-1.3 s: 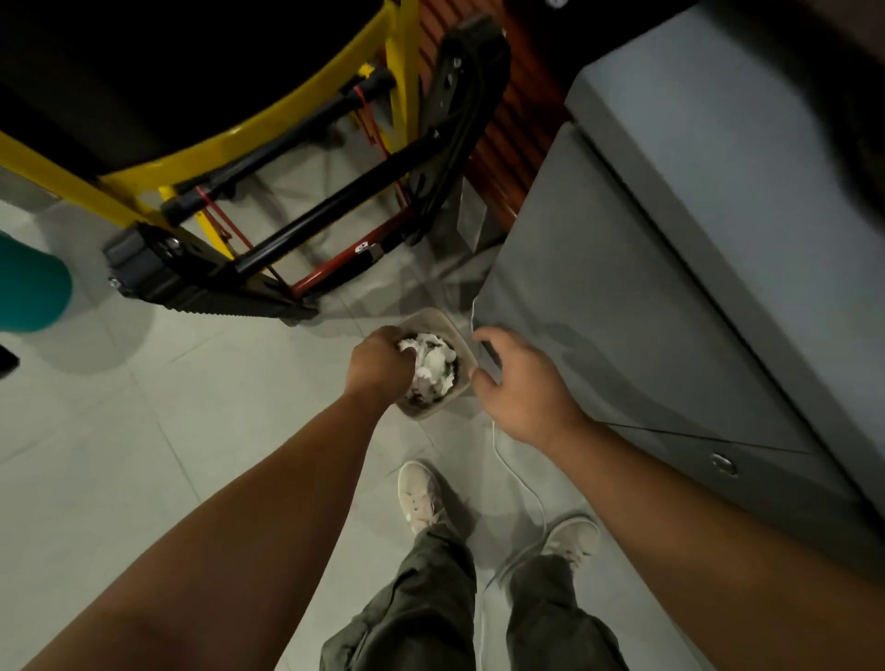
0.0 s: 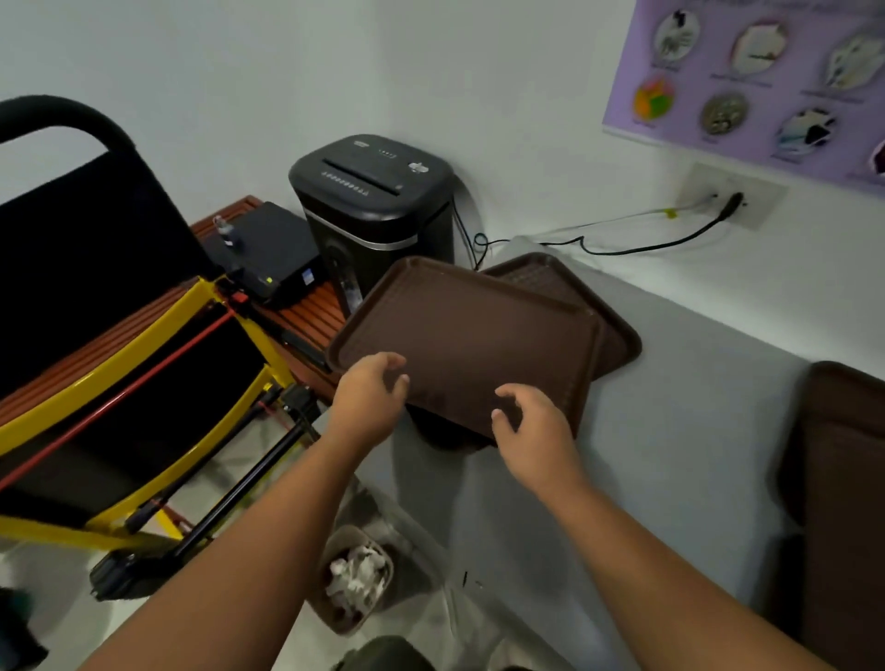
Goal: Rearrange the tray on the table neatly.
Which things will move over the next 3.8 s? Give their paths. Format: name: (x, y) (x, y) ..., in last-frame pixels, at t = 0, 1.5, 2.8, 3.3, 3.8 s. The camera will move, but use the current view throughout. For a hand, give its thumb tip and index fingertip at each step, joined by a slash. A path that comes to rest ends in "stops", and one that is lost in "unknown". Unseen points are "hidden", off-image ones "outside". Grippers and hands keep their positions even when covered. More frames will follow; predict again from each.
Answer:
brown plastic tray: (466, 346) (501, 336) (501, 358) (510, 382) (517, 372)
left hand: (403, 373)/(400, 359) (384, 344)/(378, 348) (388, 362)/(378, 367) (401, 337)/(394, 336) (466, 320)/(463, 292)
right hand: (498, 411)/(498, 390) (644, 328)/(634, 321) (620, 352)/(622, 344) (631, 438)/(634, 432) (632, 428)/(652, 422)

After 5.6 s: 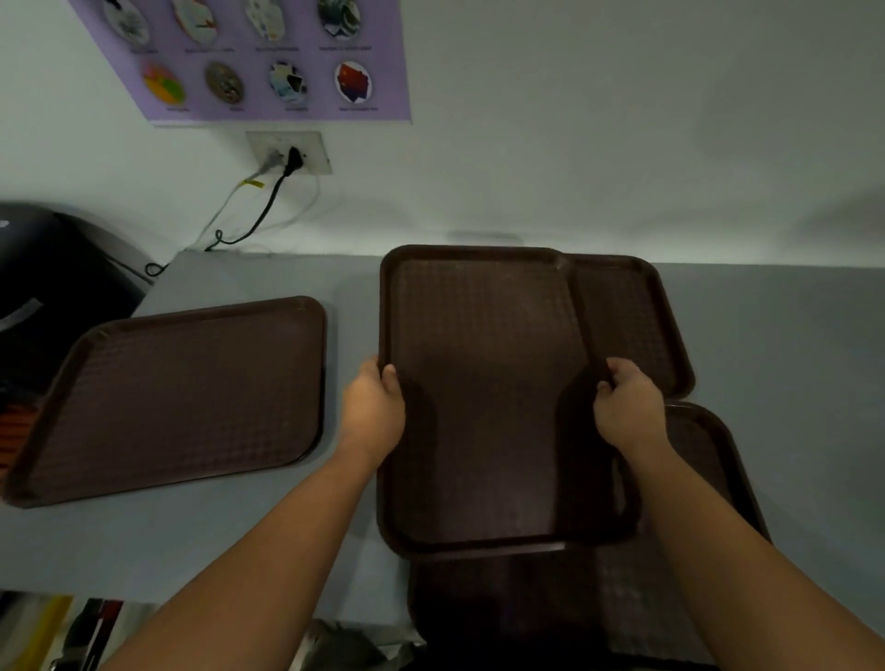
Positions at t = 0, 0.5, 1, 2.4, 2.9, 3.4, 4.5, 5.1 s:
brown plastic tray: (495, 394) (350, 348) (259, 341) (181, 391) (171, 394) (153, 400) stops
brown plastic tray: (581, 595) (581, 595) (581, 595) (581, 595) (581, 595) (581, 595) (576, 569) (351, 450)
left hand: (388, 363)/(392, 363) (229, 403)/(229, 393) (48, 398)/outside (35, 417)/(37, 400) (43, 409)/(28, 390) (224, 395)/(218, 372) (394, 471)/(391, 468) (183, 428)/(184, 411)
right hand: (603, 384)/(606, 365) (480, 392)/(478, 382) (407, 282)/(394, 295) (309, 348)/(324, 353) (308, 359)/(322, 354) (335, 401)/(345, 383) (722, 545)/(728, 533) (533, 399)/(526, 385)

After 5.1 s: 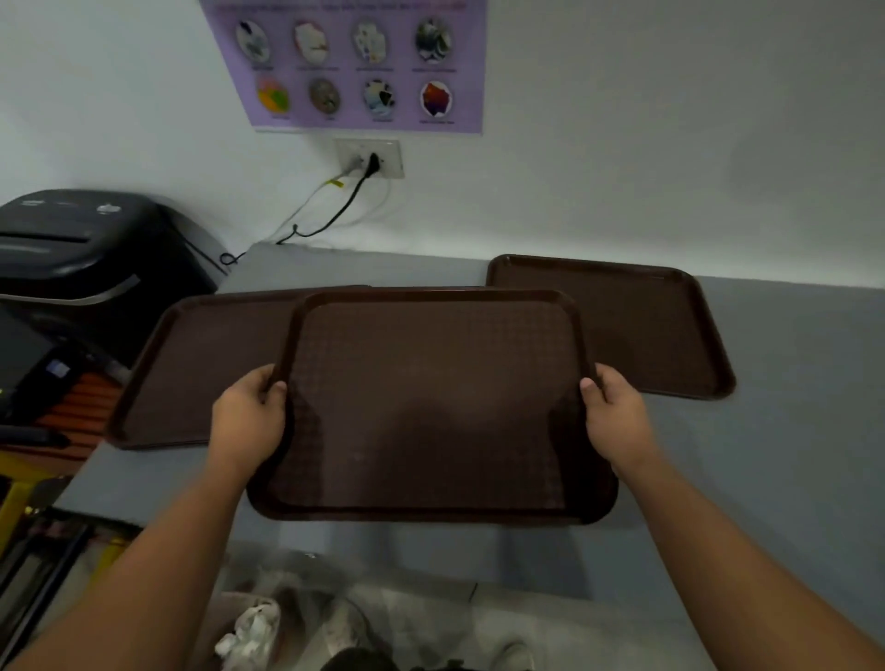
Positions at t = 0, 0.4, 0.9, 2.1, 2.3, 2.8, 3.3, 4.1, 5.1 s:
brown plastic tray: (434, 401) (329, 373) (287, 374) (276, 372) stops
brown plastic tray: (622, 321) (622, 321) (622, 321) (622, 321) (622, 321) (622, 321) (584, 328) (561, 334) (317, 358)
left hand: (279, 381)/(276, 369) (150, 363)/(154, 357) (117, 365)/(125, 357) (185, 333)/(192, 319) (271, 323)/(279, 315) (458, 324)/(460, 315) (491, 331)/(479, 318) (454, 316)/(450, 321) (164, 378)/(155, 370)
right hand: (587, 378)/(579, 367) (440, 336)/(440, 345) (380, 345)/(382, 348) (389, 344)/(396, 343) (430, 337)/(435, 336) (588, 334)/(593, 331) (682, 369)/(711, 347) (707, 360)/(699, 370) (445, 360)/(441, 369)

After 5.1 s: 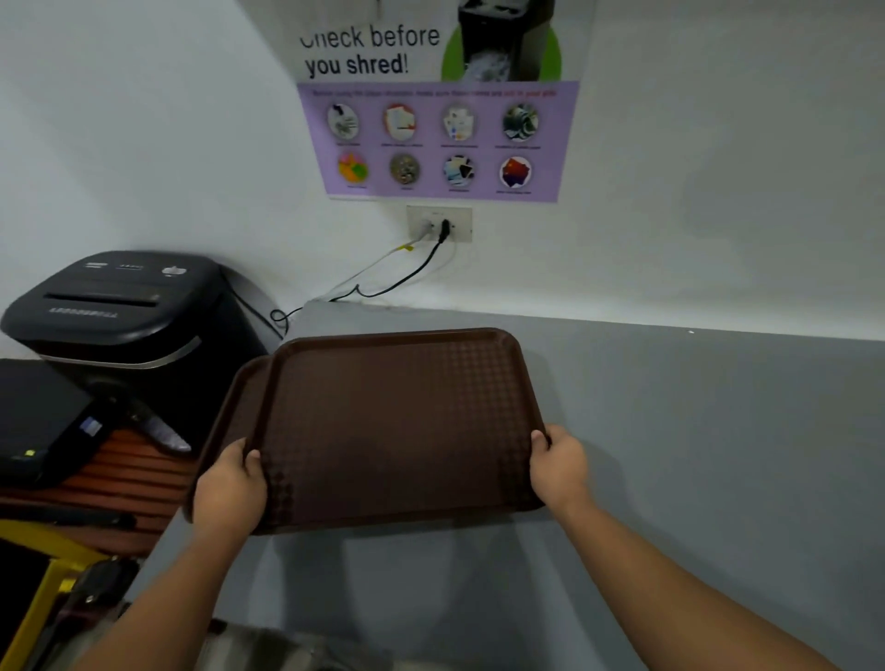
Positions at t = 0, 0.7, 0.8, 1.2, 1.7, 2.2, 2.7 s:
brown plastic tray: (397, 426) (335, 435) (337, 433) (340, 432) (365, 424) (376, 385) (376, 361)
left hand: (252, 454)/(238, 444) (200, 453)/(197, 440) (204, 451)/(199, 435) (213, 449)/(211, 441) (228, 444)/(229, 439) (252, 401)/(254, 394) (260, 372)/(265, 365)
right hand: (540, 431)/(532, 439) (461, 439)/(459, 439) (461, 439)/(458, 440) (468, 451)/(463, 426) (490, 465)/(495, 445) (491, 421)/(491, 403) (482, 392)/(480, 375)

